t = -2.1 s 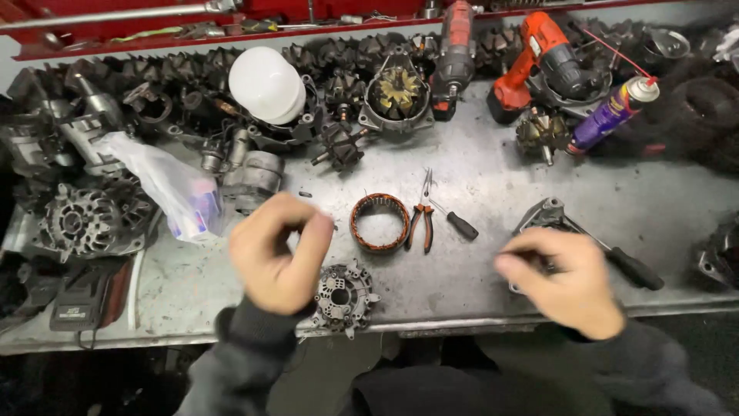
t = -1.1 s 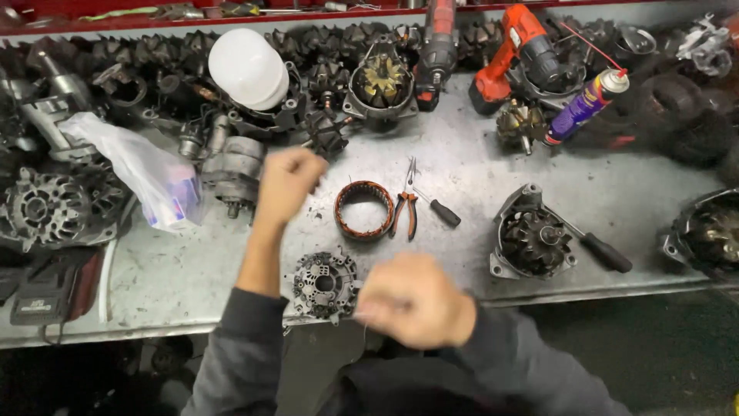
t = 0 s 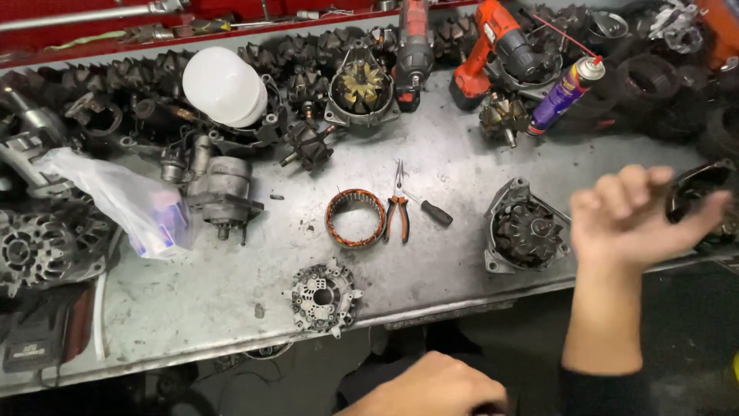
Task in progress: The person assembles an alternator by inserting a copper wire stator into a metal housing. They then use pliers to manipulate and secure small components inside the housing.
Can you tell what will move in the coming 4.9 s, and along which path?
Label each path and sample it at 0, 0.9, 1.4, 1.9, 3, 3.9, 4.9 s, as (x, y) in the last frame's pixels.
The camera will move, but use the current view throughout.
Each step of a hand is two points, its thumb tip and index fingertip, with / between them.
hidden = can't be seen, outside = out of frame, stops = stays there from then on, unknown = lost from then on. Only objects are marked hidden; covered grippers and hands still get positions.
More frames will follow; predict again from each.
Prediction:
round silver alternator end housing: (322, 297) (322, 297) (326, 302) (322, 300) (314, 294) (406, 304) (354, 319)
left hand: outside (301, 297)/(294, 290) (325, 280)/(323, 274) (326, 272)/(325, 275) (340, 314)/(287, 282) (365, 286)/(391, 287) (334, 345)/(340, 324)
right hand: (736, 223)/(680, 182) (439, 318)/(433, 321) (420, 346)/(418, 346) (417, 349)/(415, 347) (416, 343)/(412, 341) (439, 292)/(427, 288) (389, 241)/(384, 204)

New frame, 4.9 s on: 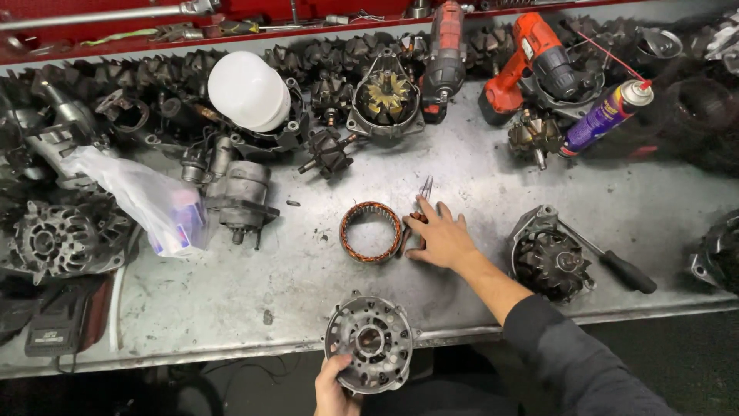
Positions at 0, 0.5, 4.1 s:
round silver alternator end housing: (369, 342) (374, 341) (313, 316)
orange and black needle-nose pliers: (420, 213) (451, 208) (451, 208)
left hand: (346, 360)/(352, 338) (350, 358)/(357, 331) (294, 323)/(291, 316)
right hand: (409, 256)/(406, 217) (427, 247)/(423, 222) (450, 310)/(473, 272)

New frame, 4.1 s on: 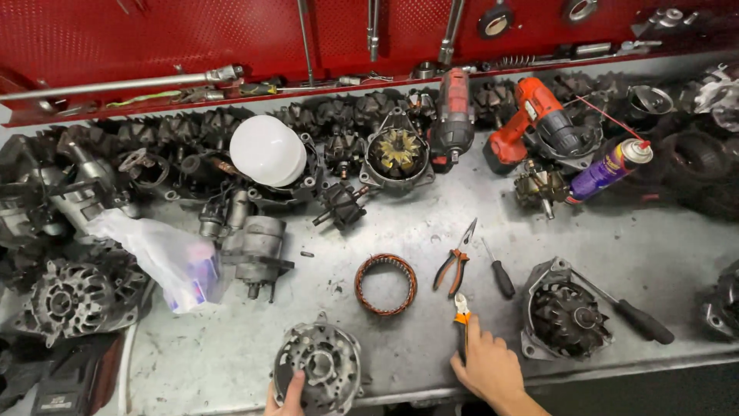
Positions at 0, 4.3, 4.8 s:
round silver alternator end housing: (318, 365) outside outside
yellow-orange handled cutting pliers: (464, 320) (490, 357) (490, 357)
left hand: (297, 374)/(294, 365) outside outside

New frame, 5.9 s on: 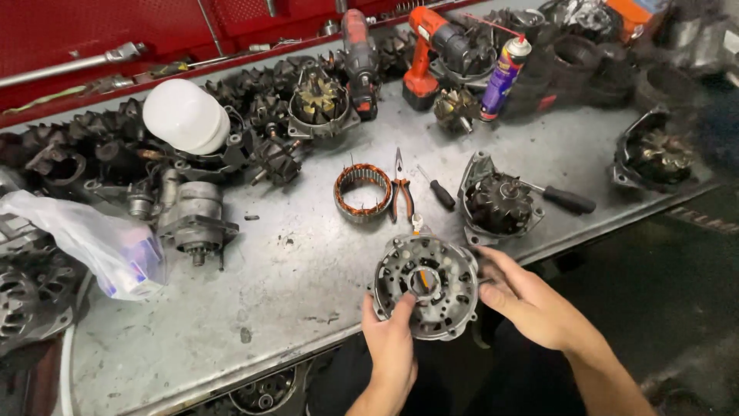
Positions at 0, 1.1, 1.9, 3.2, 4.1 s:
round silver alternator end housing: (425, 285) (410, 243) (431, 226) (354, 277) (338, 250)
copper wire stator ring: (363, 193) (363, 193) (363, 193) (363, 193) (378, 154)
left hand: (408, 297)/(393, 280) (395, 258)/(380, 247) (382, 273)/(345, 244) (338, 293)/(332, 285) (327, 266)/(322, 258)
right hand: (480, 292)/(472, 249) (438, 229)/(426, 219) (465, 211)/(469, 199) (399, 224)/(398, 220) (397, 200)/(397, 178)

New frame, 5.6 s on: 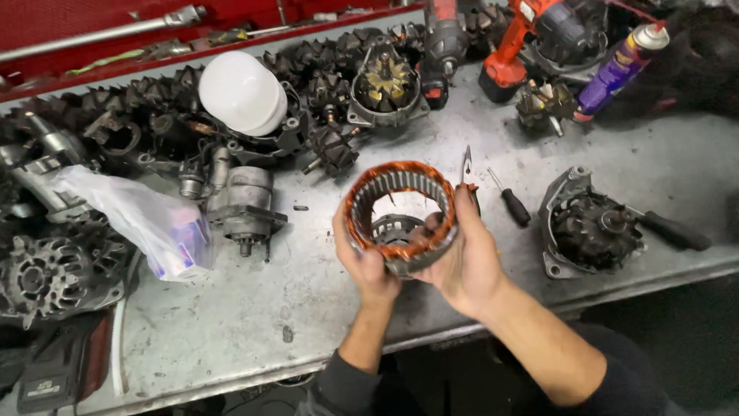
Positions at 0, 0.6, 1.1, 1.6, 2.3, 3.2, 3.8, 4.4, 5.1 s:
round silver alternator end housing: (396, 231) (396, 231) (396, 231) (413, 260) (423, 270) (422, 261) stops
copper wire stator ring: (400, 216) (407, 207) (417, 219) (426, 217) (415, 224) (413, 243) stops
left hand: (384, 262)/(351, 188) (371, 194)/(379, 186) (368, 197)/(395, 194) (386, 260)/(382, 245) (387, 247)/(391, 229) (404, 264)/(394, 244) (397, 262)/(395, 251) (391, 252)/(392, 249) (396, 252)/(387, 241)
right hand: (478, 171)/(438, 209) (441, 189)/(426, 167) (437, 252)/(447, 228) (464, 243)/(474, 227) (444, 266)/(457, 240) (454, 282)/(452, 246) (462, 286)/(448, 238) (471, 285)/(454, 240) (469, 284)/(460, 243)

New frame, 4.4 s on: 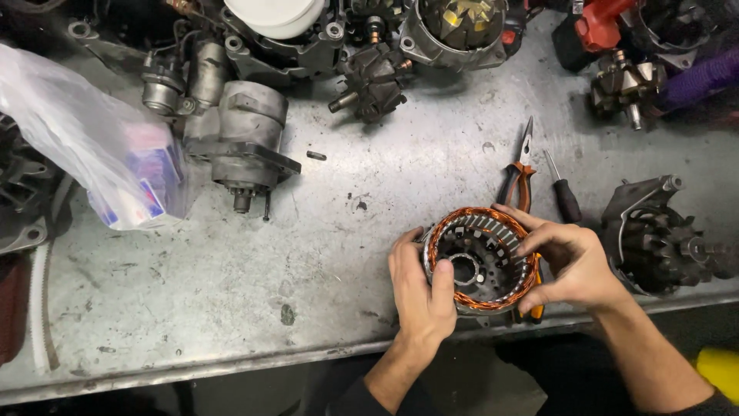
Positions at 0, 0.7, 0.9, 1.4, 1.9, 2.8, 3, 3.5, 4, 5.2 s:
round silver alternator end housing: (466, 269) (468, 268) (469, 270) (472, 272) (476, 276) (473, 280) (474, 282) (478, 285) (480, 282) outside
copper wire stator ring: (480, 259) (482, 256) (483, 257) (484, 261) (488, 261) (487, 274) (483, 279) (489, 280) (487, 275) outside
left hand: (448, 260)/(434, 247) (448, 258)/(427, 234) (449, 258)/(430, 234) (436, 258)/(438, 233) (432, 254)/(446, 240) (430, 272)/(434, 262) (421, 277)/(423, 263) (425, 280)/(429, 265) (467, 350)/(445, 253) outside
right hand: (529, 313)/(522, 257) (526, 311)/(526, 260) (515, 315)/(515, 259) (496, 325)/(523, 282) (504, 326)/(523, 273) (500, 331)/(527, 289) (504, 334)/(531, 295) (510, 337)/(536, 298) (507, 339)/(533, 300) outside

